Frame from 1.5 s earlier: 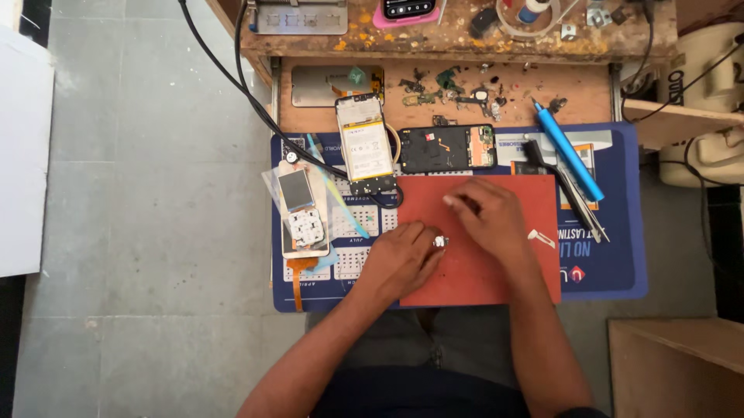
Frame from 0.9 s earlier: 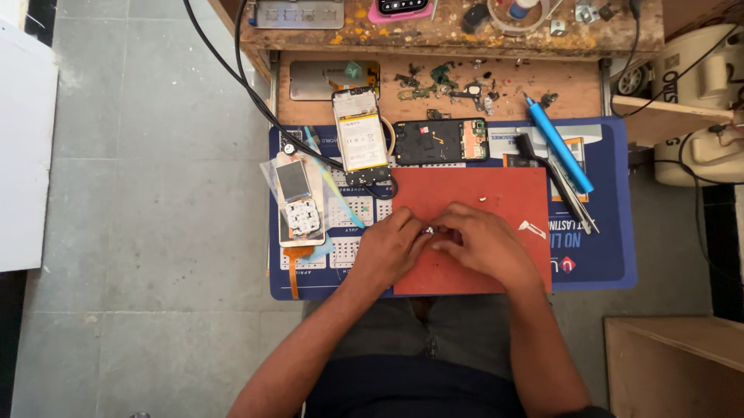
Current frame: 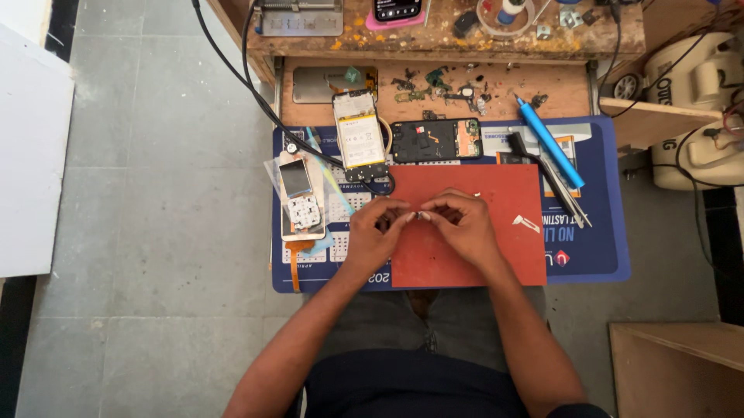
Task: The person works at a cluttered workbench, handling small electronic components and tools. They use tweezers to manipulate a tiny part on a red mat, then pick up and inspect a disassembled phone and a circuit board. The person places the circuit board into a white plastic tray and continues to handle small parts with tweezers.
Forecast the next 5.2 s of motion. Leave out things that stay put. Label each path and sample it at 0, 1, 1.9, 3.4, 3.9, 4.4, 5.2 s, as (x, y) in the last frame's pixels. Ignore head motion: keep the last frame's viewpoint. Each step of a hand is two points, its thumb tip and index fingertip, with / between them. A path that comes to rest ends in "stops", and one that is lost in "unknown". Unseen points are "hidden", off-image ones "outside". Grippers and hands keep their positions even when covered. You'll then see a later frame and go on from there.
left hand: (411, 214)/(407, 204) (407, 216)/(408, 201) (406, 220)/(412, 203) (408, 219)/(409, 203) (399, 213)/(400, 199) stops
right hand: (421, 210)/(421, 203) (420, 206)/(418, 190) (414, 214)/(408, 191) (414, 204)/(410, 190) (413, 204)/(410, 194) (415, 198)/(404, 199) (409, 208)/(403, 205)

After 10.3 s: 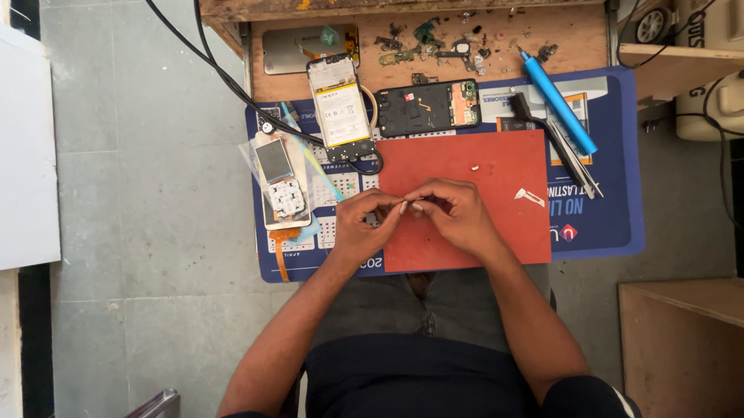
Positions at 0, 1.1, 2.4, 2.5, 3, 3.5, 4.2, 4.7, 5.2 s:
small circuit board with white label: (410, 202) (410, 198) (407, 199) (408, 199) (425, 229) (437, 267) (422, 220) (414, 194) (409, 192)
left hand: (402, 206)/(400, 201) (400, 201)/(397, 192) (400, 205)/(397, 196) (406, 210)/(400, 195) (413, 246)/(404, 228) (422, 284)/(411, 262) (410, 236)/(408, 218) (400, 209)/(391, 194) (415, 364)/(430, 343)
right hand: (416, 204)/(409, 199) (418, 203)/(412, 183) (415, 203)/(411, 188) (418, 200)/(415, 186) (439, 232)/(443, 213) (450, 271)/(459, 249) (436, 223)/(438, 206) (425, 198)/(422, 182) (416, 199)/(419, 176)

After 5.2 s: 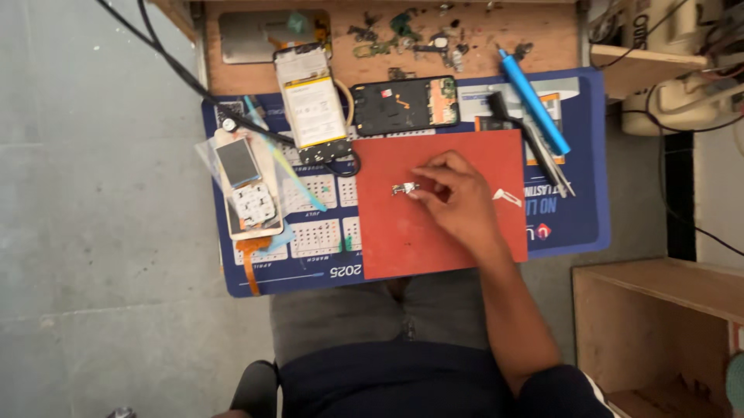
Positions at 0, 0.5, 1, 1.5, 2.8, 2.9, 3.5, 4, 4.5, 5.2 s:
keypad phone board with small screen: (244, 182) (244, 182) (244, 182) (244, 182) (206, 183) (206, 184) (215, 187) (178, 166) (263, 193) (199, 209)
clear plastic bag: (265, 180) (265, 180) (265, 180) (265, 180) (265, 180) (265, 180) (265, 180) (265, 180) (265, 180) (247, 201)
left hand: (440, 385)/(452, 359) (419, 391)/(419, 359) (407, 395)/(403, 364) (401, 396)/(394, 366) (188, 171)/(214, 161) (181, 173)/(216, 163) (184, 168)/(221, 162) (203, 177)/(190, 171) (285, 197)/(222, 162) (197, 203)/(158, 169)
right hand: (411, 196)/(415, 170) (417, 198)/(418, 170) (410, 201)/(411, 171) (411, 203)/(410, 172) (415, 202)/(414, 175) (415, 201)/(414, 176) (418, 200)/(414, 175) (418, 201)/(416, 178) (414, 199)/(414, 177) (297, 232)/(290, 228)

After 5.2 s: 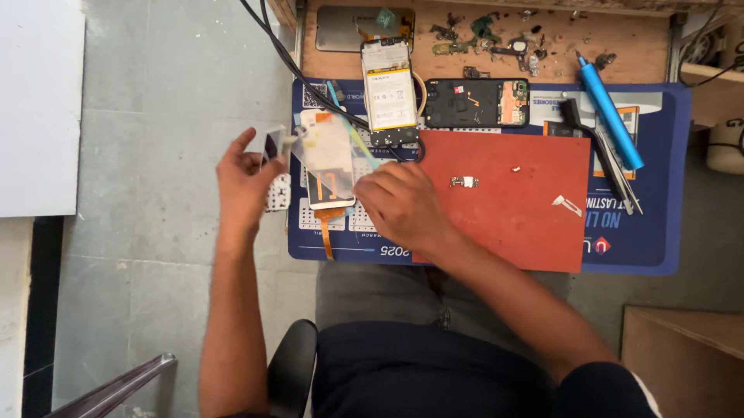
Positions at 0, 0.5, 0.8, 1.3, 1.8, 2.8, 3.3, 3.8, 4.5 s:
keypad phone board with small screen: (277, 171) (313, 151) (419, 136) (471, 140) (453, 134) outside hidden hidden hidden
clear plastic bag: (329, 159) (440, 139) (476, 144) (527, 153) (526, 145) outside hidden hidden hidden
left hand: (281, 161)/(253, 129) (324, 147)/(293, 93) (408, 128)/(376, 79) (451, 131)/(426, 102) (441, 132)/(400, 97) outside unknown
right hand: (364, 196)/(359, 190) (473, 137)/(493, 104) (465, 170)/(498, 101) (484, 174)/(482, 116) (454, 172)/(486, 111) (427, 154)/(437, 113) (428, 136)/(422, 121) (445, 145)/(439, 130) (454, 180)/(447, 164)

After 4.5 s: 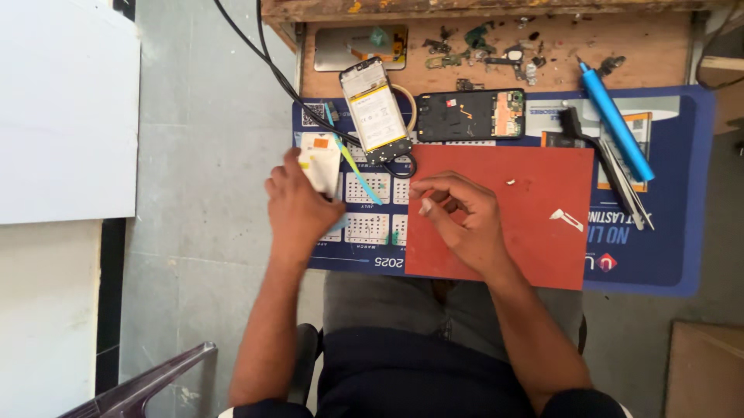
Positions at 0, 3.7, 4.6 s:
small circuit board with white label: hidden (434, 174) (439, 193)
left hand: (335, 202)/(294, 152) (304, 199)/(299, 183) (394, 232)/(395, 220)
right hand: (425, 201)/(417, 186) outside (445, 202)/(447, 189)

